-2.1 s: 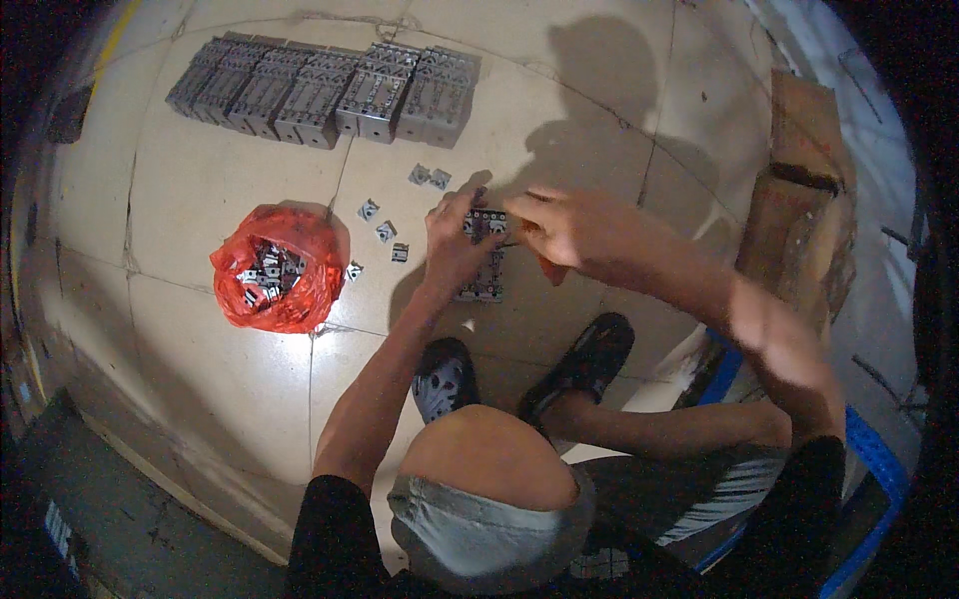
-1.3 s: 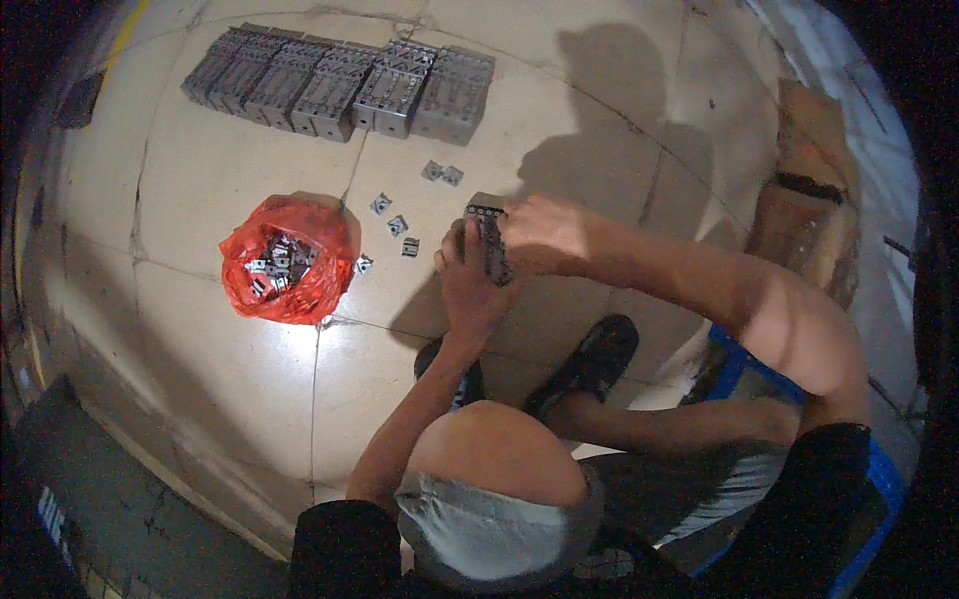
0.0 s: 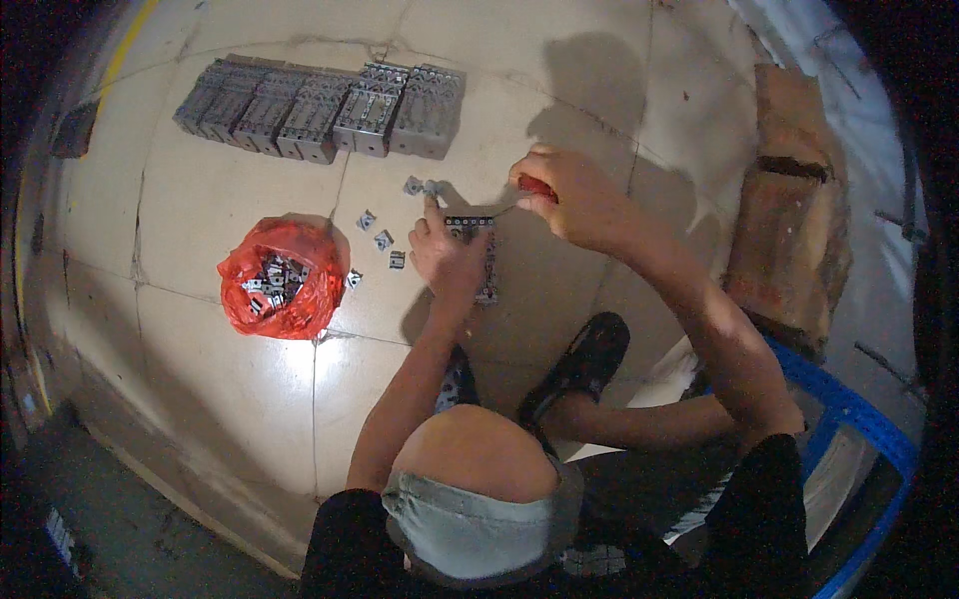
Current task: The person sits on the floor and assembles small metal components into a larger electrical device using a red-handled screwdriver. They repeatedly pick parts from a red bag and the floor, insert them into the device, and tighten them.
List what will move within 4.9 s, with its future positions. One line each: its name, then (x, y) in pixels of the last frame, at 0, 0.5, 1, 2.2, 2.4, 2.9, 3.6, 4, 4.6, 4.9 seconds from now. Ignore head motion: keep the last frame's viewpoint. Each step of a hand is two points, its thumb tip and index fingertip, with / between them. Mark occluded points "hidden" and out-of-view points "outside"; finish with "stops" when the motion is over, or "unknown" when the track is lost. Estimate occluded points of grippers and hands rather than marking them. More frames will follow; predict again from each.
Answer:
red-handled T-shaped screwdriver: (533, 190) (538, 186) (466, 201) (486, 205) (492, 219) (484, 243) (450, 271) (458, 268) (466, 262) (471, 262)
small square metal clip: hidden hidden hidden hidden hidden hidden (386, 271) (405, 269) (429, 266) (431, 264)
left hand: (488, 234)/(429, 198) (480, 228)/(428, 199) (417, 303)/(403, 285) (274, 306)/(254, 290) (266, 302)/(245, 288) (269, 296)/(252, 283) (377, 285)/(356, 266) (403, 284)/(382, 256) (422, 286)/(405, 248) (429, 289)/(408, 250)
right hand: (522, 200)/(522, 186) (523, 187)/(523, 165) (455, 199)/(452, 194) (466, 204)/(464, 194) (471, 219)/(473, 212) (461, 245)/(464, 236) (421, 279)/(418, 270) (424, 270)/(420, 261) (431, 261)/(435, 253) (437, 258)/(437, 250)

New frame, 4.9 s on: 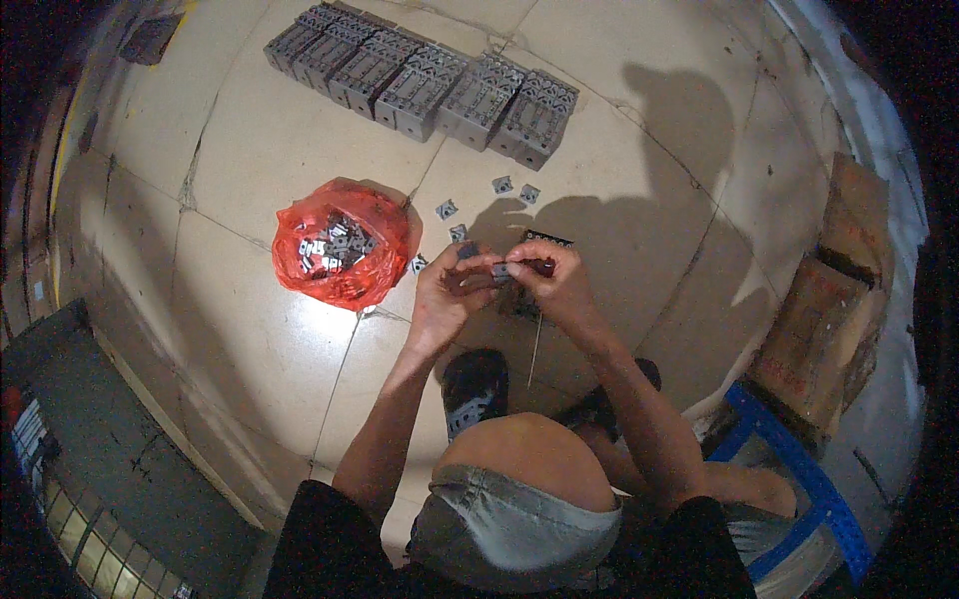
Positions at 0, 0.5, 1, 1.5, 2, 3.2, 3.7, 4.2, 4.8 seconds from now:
red-handled T-shaped screwdriver: (541, 280) (539, 281) (595, 247) (635, 243) (633, 219) (602, 243) (600, 242) (603, 229) (605, 230)
left hand: (494, 296)/(483, 251) (490, 293)/(486, 245) (518, 259)/(513, 239) (544, 249)/(538, 226) (540, 247)/(542, 226) (533, 238)/(538, 211) (531, 245)/(539, 214) (524, 249)/(531, 215) (520, 263)/(525, 215)
right hand: (509, 266)/(511, 258) (509, 270)/(512, 256) (576, 235)/(576, 228) (613, 226)/(616, 221) (611, 224)/(619, 202) (597, 245)/(594, 227) (596, 237)/(596, 222) stops

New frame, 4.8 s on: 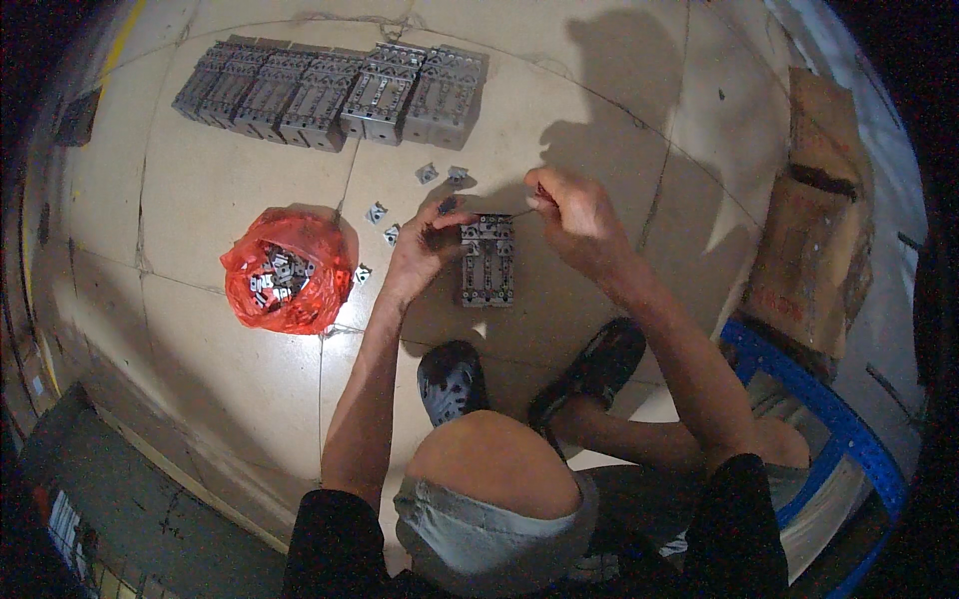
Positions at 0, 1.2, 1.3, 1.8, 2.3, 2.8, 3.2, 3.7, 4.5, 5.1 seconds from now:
red-handled T-shaped screwdriver: (541, 196) (508, 212) (511, 207) (514, 210) (515, 211) (507, 210) (517, 203) (497, 224) (497, 212) (497, 212)
left hand: (465, 248)/(460, 198) (471, 252)/(457, 194) (471, 252)/(457, 196) (471, 250)/(453, 201) (469, 249)/(450, 204) (473, 249)/(442, 211) (482, 239)/(447, 212) (488, 237)/(449, 210) (514, 276)/(446, 232) (517, 273)/(444, 232)
right hand: (536, 198)/(534, 184) (500, 227)/(491, 211) (496, 220)/(489, 205) (501, 219)/(500, 214) (495, 215)/(494, 201) (491, 221)/(493, 214) (530, 212)/(526, 174) (501, 234)/(513, 213) (477, 241)/(474, 227) (476, 243)/(469, 223)

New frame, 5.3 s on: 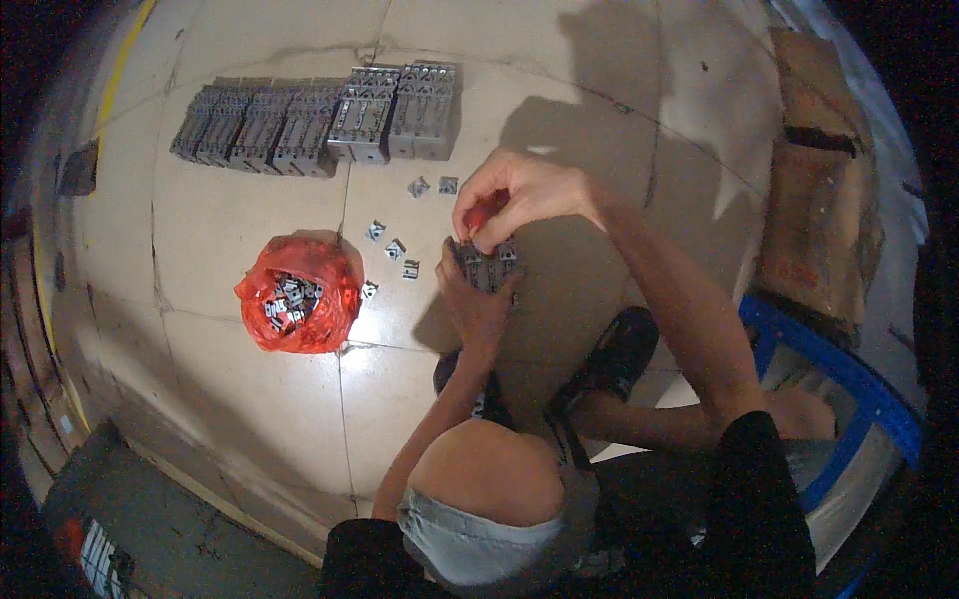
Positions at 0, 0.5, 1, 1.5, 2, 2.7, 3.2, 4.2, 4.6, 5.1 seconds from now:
red-handled T-shaped screwdriver: (484, 211) (532, 175) (503, 183) (469, 199) (542, 185) (515, 202) (533, 195) stops
left hand: (517, 267)/(443, 237) (473, 231)/(435, 213) (468, 243)/(444, 225) (418, 331)/(404, 314) (484, 287)/(445, 259) (530, 286)/(468, 243) (532, 266)/(477, 235) (504, 223)/(481, 182) (493, 224)/(473, 181) (497, 221)/(483, 178)
right hand: (475, 240)/(467, 234) (515, 180)/(516, 173) (480, 185)/(480, 180) (426, 188)/(423, 185) (517, 194)/(524, 178) (510, 211)/(494, 199) (488, 205)/(487, 185) (513, 219)/(518, 200) (508, 215)/(510, 206) (508, 209)/(509, 204)

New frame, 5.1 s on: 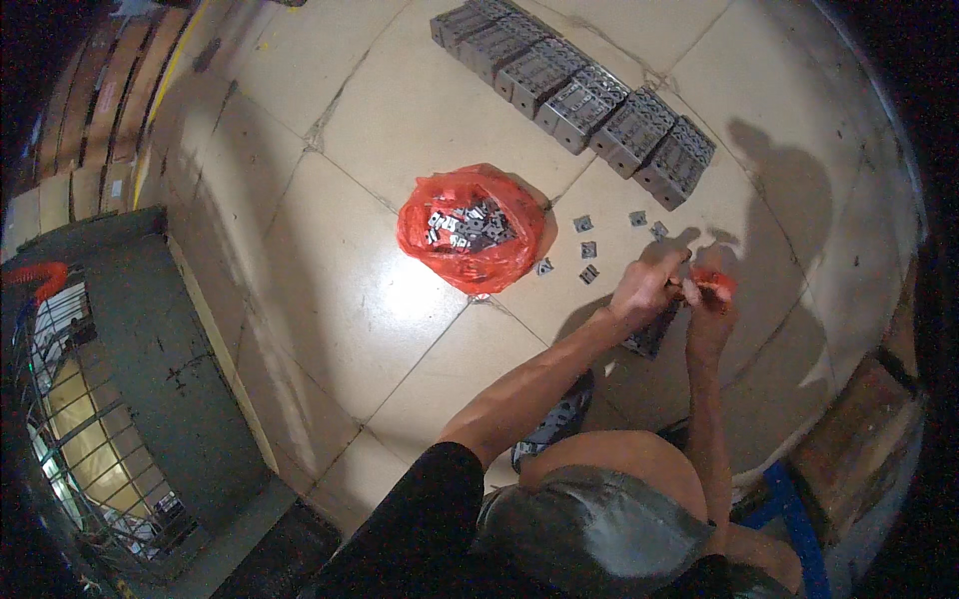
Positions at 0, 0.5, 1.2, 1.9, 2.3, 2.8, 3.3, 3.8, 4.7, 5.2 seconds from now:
red-handled T-shaped screwdriver: (712, 282) (687, 319) (675, 298) (702, 281) (705, 291) (700, 285) (698, 285) (702, 289) (747, 303) (753, 310)
small square metal clip: hidden hidden hidden hidden hidden hidden (490, 242) (542, 247) (621, 277) (659, 284)
left hand: (673, 282)/(685, 244) (667, 292)/(681, 261) (629, 277)/(633, 262) (464, 240)/(464, 209) (458, 237)/(451, 207) (455, 241)/(444, 217) (480, 256)/(471, 229) (533, 270)/(523, 230) (614, 270)/(611, 243) (655, 283)/(654, 259)
right hand: (691, 280)/(691, 276) (669, 312)/(674, 295) (645, 282)/(648, 273) (646, 281)/(628, 290) (652, 294)/(638, 299) (646, 294)/(631, 299) (643, 294)/(629, 301) (645, 295)/(632, 301) (699, 291)/(686, 292) (710, 296)/(696, 296)

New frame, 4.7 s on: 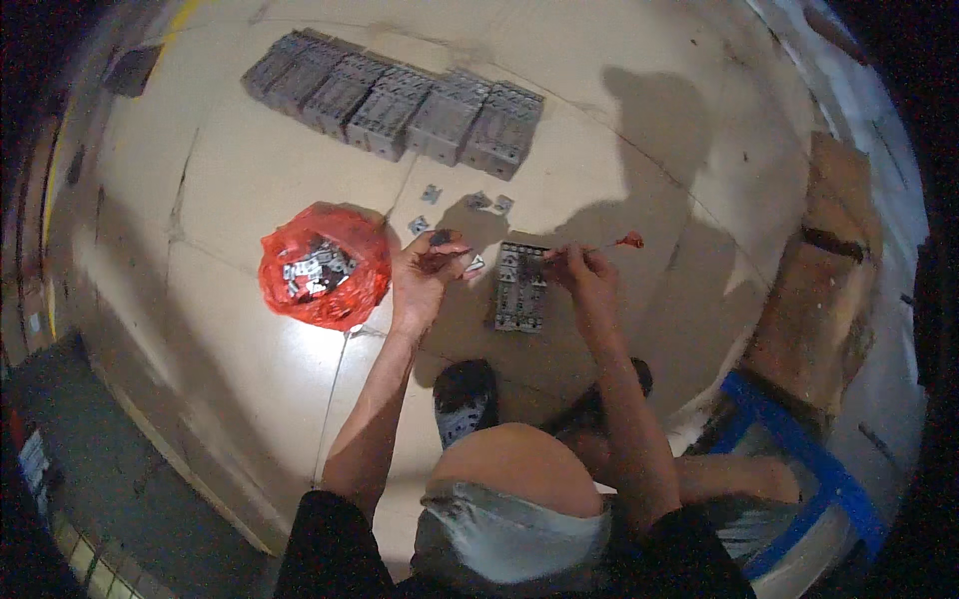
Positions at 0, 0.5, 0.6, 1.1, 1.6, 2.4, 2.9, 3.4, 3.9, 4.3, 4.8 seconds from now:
red-handled T-shaped screwdriver: (626, 241) (637, 246) (635, 246) (627, 242) (625, 243) (636, 246) (630, 210) (632, 177) (560, 154) (481, 189) (532, 226)
small square metal clip: (475, 265) (523, 256) (522, 256) (521, 256) hidden hidden hidden (297, 143) stops
left hand: (468, 260)/(457, 234) (521, 256)/(514, 233) (519, 253)/(512, 229) (520, 254)/(523, 228) (497, 247)/(495, 214) (511, 268)/(522, 231) (362, 200)/(350, 175) (320, 274)/(301, 251) (336, 270)/(318, 256) (290, 316)/(285, 295) (347, 250)/(338, 232)
right hand: (570, 248)/(557, 253) (584, 249)/(570, 253) (581, 250)/(568, 254) (572, 249)/(558, 252) (570, 249)/(557, 254) (584, 251)/(571, 253) (579, 223)/(567, 231) (605, 226)/(605, 224) (552, 214)/(556, 219) (467, 249)/(472, 260) (497, 277)/(495, 281)

